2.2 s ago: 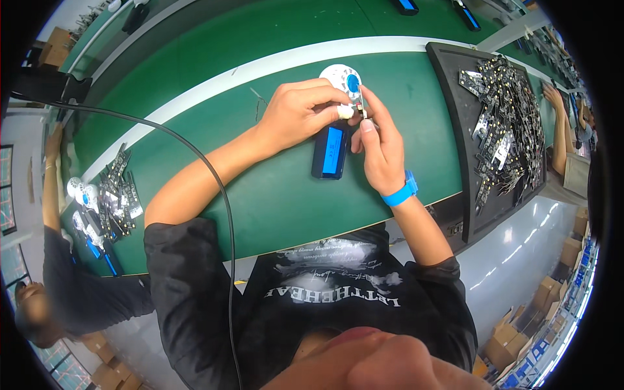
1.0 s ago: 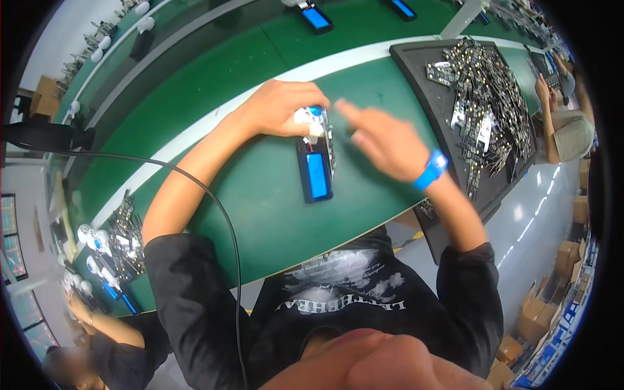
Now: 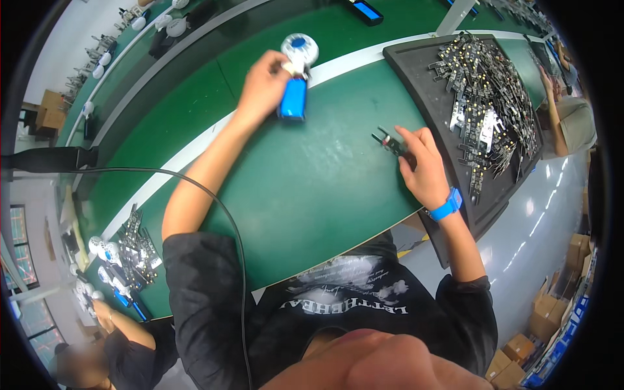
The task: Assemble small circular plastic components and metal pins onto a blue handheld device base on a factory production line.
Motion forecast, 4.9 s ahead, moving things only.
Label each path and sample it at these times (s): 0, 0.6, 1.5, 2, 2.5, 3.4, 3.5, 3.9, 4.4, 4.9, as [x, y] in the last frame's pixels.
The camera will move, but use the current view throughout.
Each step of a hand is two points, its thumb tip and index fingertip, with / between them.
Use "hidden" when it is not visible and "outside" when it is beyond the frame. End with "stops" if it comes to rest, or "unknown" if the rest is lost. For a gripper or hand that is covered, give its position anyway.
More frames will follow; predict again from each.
blue device with round white head: [295, 78] [287, 156] [301, 165] [303, 174] [284, 156] [172, 21] [172, 21] hidden hidden hidden
blue device with round white head: [363, 10] [363, 10] [363, 10] [363, 10] [363, 10] [278, 68] [298, 97] [313, 141] [310, 141] [307, 156]
black forked circuit board: [394, 146] [344, 116] [348, 139] [344, 147] [312, 160] hidden hidden hidden hidden hidden
black forked circuit board: hidden hidden hidden hidden hidden [446, 58] [424, 88] [346, 129] [346, 126] [342, 134]
left hand: [287, 68]/[286, 61] [308, 120]/[315, 110] [327, 140]/[334, 133] [329, 151]/[326, 147] [275, 117]/[275, 106] [275, 63]/[271, 60] [296, 87]/[292, 80] [314, 128]/[312, 116] [318, 133]/[326, 124] [319, 142]/[324, 131]
right hand: [405, 158]/[396, 136] [347, 128]/[335, 92] [349, 157]/[341, 115] [351, 164]/[340, 124] [403, 118]/[379, 86] [447, 64]/[439, 44] [428, 78]/[413, 61] [347, 119]/[334, 106] [349, 117]/[336, 106] [348, 132]/[336, 113]

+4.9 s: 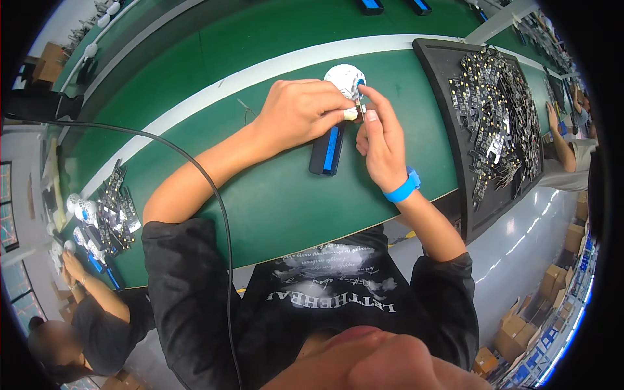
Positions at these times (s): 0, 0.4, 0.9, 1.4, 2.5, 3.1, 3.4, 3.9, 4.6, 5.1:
blue device with round white head: [334, 123] [333, 124] [335, 126] [349, 121] outside hidden hidden hidden hidden hidden
blue device with round white head: [371, 5] [371, 5] [371, 5] [371, 5] [299, 49] [308, 100] [309, 99] [313, 124] [319, 119] [319, 78]
black forked circuit board: [363, 111] [360, 108] [356, 112] [353, 124] hidden hidden hidden hidden hidden hidden
black forked circuit board: hidden hidden hidden hidden [472, 114] [382, 99] [348, 93] [350, 100] [342, 113] [354, 72]
left hand: [337, 115]/[345, 104] [335, 111]/[342, 105] [336, 110]/[339, 100] [348, 105]/[359, 89] [299, 46]/[295, 36] [312, 91]/[324, 81] [315, 87]/[320, 70] [331, 100]/[334, 94] [326, 113]/[325, 107] [328, 55]/[324, 41]
right hand: [371, 110]/[360, 89] [368, 115]/[361, 87] [364, 121]/[348, 100] [366, 122]/[347, 100] [476, 115]/[484, 113] [386, 110]/[381, 72] [343, 106]/[344, 68] [344, 109]/[348, 68] [338, 126]/[340, 81] [418, 117]/[415, 66]

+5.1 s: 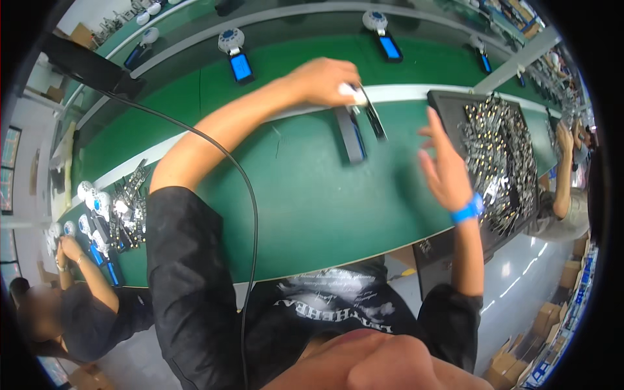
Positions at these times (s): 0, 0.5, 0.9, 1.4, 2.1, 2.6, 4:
blue device with round white head: [236, 56] [226, 66] [337, 121] [344, 133] [344, 147] [347, 152] outside
black forked circuit board: hidden [463, 172] [473, 157] [371, 127] [372, 134] [369, 144] hidden
left hand: [353, 98]/[350, 85] [246, 46]/[224, 38] [331, 104]/[323, 74] [334, 118]/[342, 110] [344, 128]/[347, 124] [345, 140]/[350, 135] [246, 10]/[228, 10]
right hand: [425, 159]/[426, 115] [476, 186]/[468, 157] [468, 165]/[466, 142] [370, 141]/[366, 108] [365, 151]/[367, 120] [363, 160]/[364, 120] [484, 170]/[483, 141]

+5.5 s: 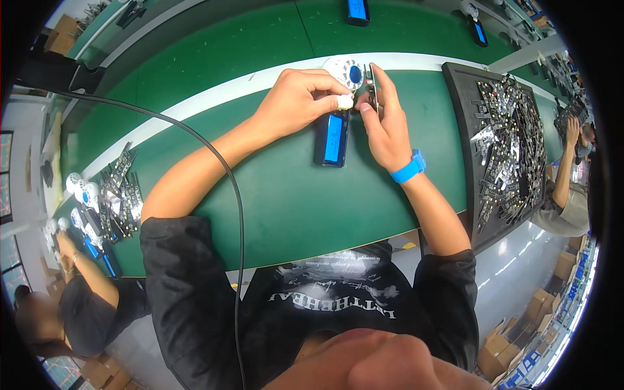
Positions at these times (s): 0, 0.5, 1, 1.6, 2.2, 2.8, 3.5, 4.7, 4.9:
blue device with round white head: [338, 112] [340, 115] [339, 116] [225, 6] hidden hidden hidden hidden hidden
blue device with round white head: [357, 10] [357, 10] [357, 10] [357, 10] [321, 35] [360, 112] [359, 122] [355, 129] [354, 129]
black forked circuit board: [372, 93] [358, 108] [356, 111] hidden hidden hidden hidden hidden hidden
black forked circuit board: hidden hidden hidden hidden [486, 126] [391, 104] [383, 105] [374, 107] [371, 108]
left hand: [340, 101]/[349, 93] [338, 106]/[341, 102] [335, 108]/[335, 98] [220, 5]/[217, 4] [319, 29]/[306, 10] [347, 106]/[358, 94] [357, 107]/[363, 97] [357, 111]/[356, 108] [357, 112]/[354, 108]
right hand: [367, 107]/[371, 68] [360, 122]/[355, 83] [358, 130]/[352, 91] [501, 160]/[489, 127] [487, 140]/[484, 111] [383, 111]/[382, 79] [384, 115]/[384, 77] [379, 120]/[375, 91] [378, 121]/[372, 93]

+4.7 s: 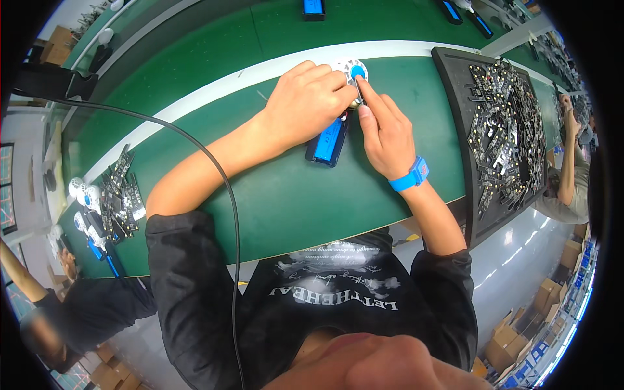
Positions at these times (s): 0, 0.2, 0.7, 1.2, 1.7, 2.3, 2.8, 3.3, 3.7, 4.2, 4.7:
blue device with round white head: [313, 8] [313, 8] [313, 8] [313, 8] [313, 8] [206, 27] [335, 110] [347, 123] [340, 129] [323, 137] [320, 139]
black forked circuit board: [360, 96] [357, 97] [360, 99] [360, 102] [361, 114] hidden hidden hidden hidden hidden hidden
black forked circuit board: hidden hidden hidden hidden hidden [474, 143] [401, 100] [411, 112] [401, 114] [368, 127] [370, 131]
left hand: [343, 101]/[341, 98] [343, 102]/[338, 98] [338, 97]/[341, 86] [344, 110]/[345, 102] [359, 80]/[360, 67] [231, 8]/[207, 5] [335, 93]/[339, 67] [334, 111]/[346, 103] [342, 110]/[349, 103] [344, 117]/[334, 110] [345, 121]/[334, 116]
right hand: [366, 109]/[359, 79] [365, 110]/[357, 82] [364, 111]/[359, 82] [363, 114]/[355, 84] [388, 125]/[381, 84] [478, 160]/[480, 131] [415, 115]/[397, 85] [406, 114]/[403, 89] [400, 119]/[405, 117] [370, 130]/[377, 128] [367, 135]/[376, 134]

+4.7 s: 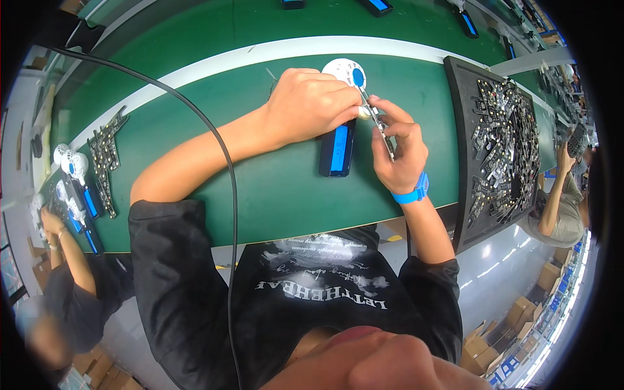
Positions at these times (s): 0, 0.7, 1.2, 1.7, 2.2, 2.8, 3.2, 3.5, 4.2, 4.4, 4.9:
blue device with round white head: [340, 121] [331, 129] [337, 127] [338, 128] outside hidden hidden hidden hidden hidden hidden
blue device with round white head: [293, 3] [293, 3] [293, 3] [293, 3] [293, 3] [250, 50] [299, 98] [291, 93] [296, 103] [294, 105] [285, 106]
black forked circuit board: hidden hidden hidden hidden hidden [491, 131] [335, 94] [334, 80] [323, 89] [322, 90] [315, 84]
left hand: [355, 111]/[345, 104] [350, 113]/[339, 106] [351, 117]/[343, 107] [356, 116]/[347, 95] outside [259, 40]/[241, 24] [298, 85]/[294, 74] [295, 82]/[302, 72] [301, 96]/[307, 89] [299, 98]/[307, 91] [301, 94]/[305, 83]
right hand: [374, 128]/[385, 128] [370, 131]/[381, 132] [371, 136]/[382, 133] [372, 141]/[383, 138] [478, 154]/[476, 128] [484, 129]/[481, 110] [330, 102]/[325, 62] [328, 92]/[325, 49] [324, 107]/[319, 61] [324, 108]/[318, 63] [323, 109]/[314, 63]

